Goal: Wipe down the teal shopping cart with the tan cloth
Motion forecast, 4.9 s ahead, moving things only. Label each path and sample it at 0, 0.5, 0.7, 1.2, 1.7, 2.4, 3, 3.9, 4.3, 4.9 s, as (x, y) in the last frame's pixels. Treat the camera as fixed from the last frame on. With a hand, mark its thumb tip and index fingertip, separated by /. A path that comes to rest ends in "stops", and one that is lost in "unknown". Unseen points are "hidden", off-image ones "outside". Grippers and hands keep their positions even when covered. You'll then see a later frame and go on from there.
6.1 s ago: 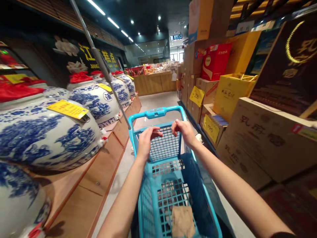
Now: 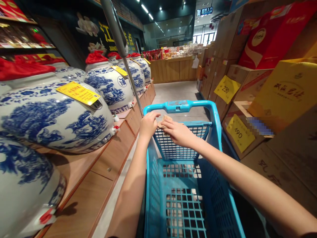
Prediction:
tan cloth: (161, 124) (171, 124) (178, 121) (174, 125) (171, 123) (172, 124) (184, 123) (184, 123) (188, 122) (180, 124)
left hand: (153, 120)/(161, 116) (166, 119)/(171, 116) (177, 123)/(179, 116) (170, 124)/(173, 119) (168, 125)/(165, 108) (164, 124)/(167, 123) stops
right hand: (170, 132)/(161, 130) (172, 128)/(170, 116) (175, 125)/(175, 117) (174, 131)/(173, 115) (178, 128)/(169, 120) (178, 128)/(174, 126) (184, 124)/(182, 126) (185, 124)/(183, 126) (189, 121)/(186, 125) (181, 126)/(176, 125)

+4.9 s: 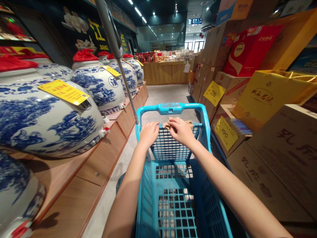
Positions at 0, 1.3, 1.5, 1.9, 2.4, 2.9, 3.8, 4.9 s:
tan cloth: (171, 125) (185, 122) (178, 123) (197, 125) (195, 124) (184, 120) (181, 120) (192, 122)
right hand: (173, 126)/(168, 126) (184, 122)/(183, 123) (179, 123)/(177, 124) (178, 123)/(176, 122) (177, 124)/(176, 122) (181, 122)/(180, 125) (181, 122)/(179, 125) (177, 127)/(172, 126)

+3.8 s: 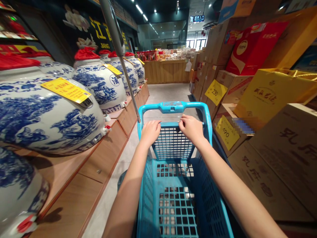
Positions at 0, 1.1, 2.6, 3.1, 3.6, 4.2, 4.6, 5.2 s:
tan cloth: (182, 119) (193, 121) (173, 122) (179, 120) (186, 120) (184, 119) (179, 122) (174, 121)
right hand: (182, 121)/(180, 124) (178, 125)/(172, 125) (171, 127)/(168, 125) (177, 122)/(175, 125) (184, 120)/(182, 123) (182, 121)/(179, 122) (179, 122)/(175, 121) (176, 125)/(171, 120)

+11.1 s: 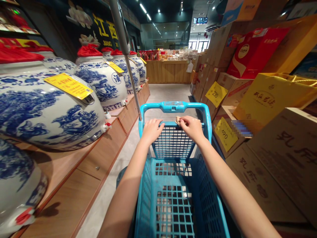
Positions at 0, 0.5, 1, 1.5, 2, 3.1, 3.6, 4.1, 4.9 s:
tan cloth: (179, 120) (179, 121) (176, 120) (173, 120) (171, 120) (176, 120) (178, 120) (174, 126) (176, 129)
left hand: (163, 124)/(163, 122) (163, 124)/(163, 121) (163, 124)/(163, 122) (163, 124)/(163, 121) (163, 124)/(162, 121) (163, 124)/(163, 121) (163, 124)/(163, 121) (174, 130)/(177, 121) (172, 127)/(172, 122)
right hand: (179, 121)/(176, 125) (179, 121)/(177, 124) (176, 123)/(174, 125) (174, 124)/(171, 125) (173, 125)/(170, 125) (177, 122)/(174, 123) (178, 121)/(174, 121) (171, 124)/(172, 109) (184, 118)/(183, 124)

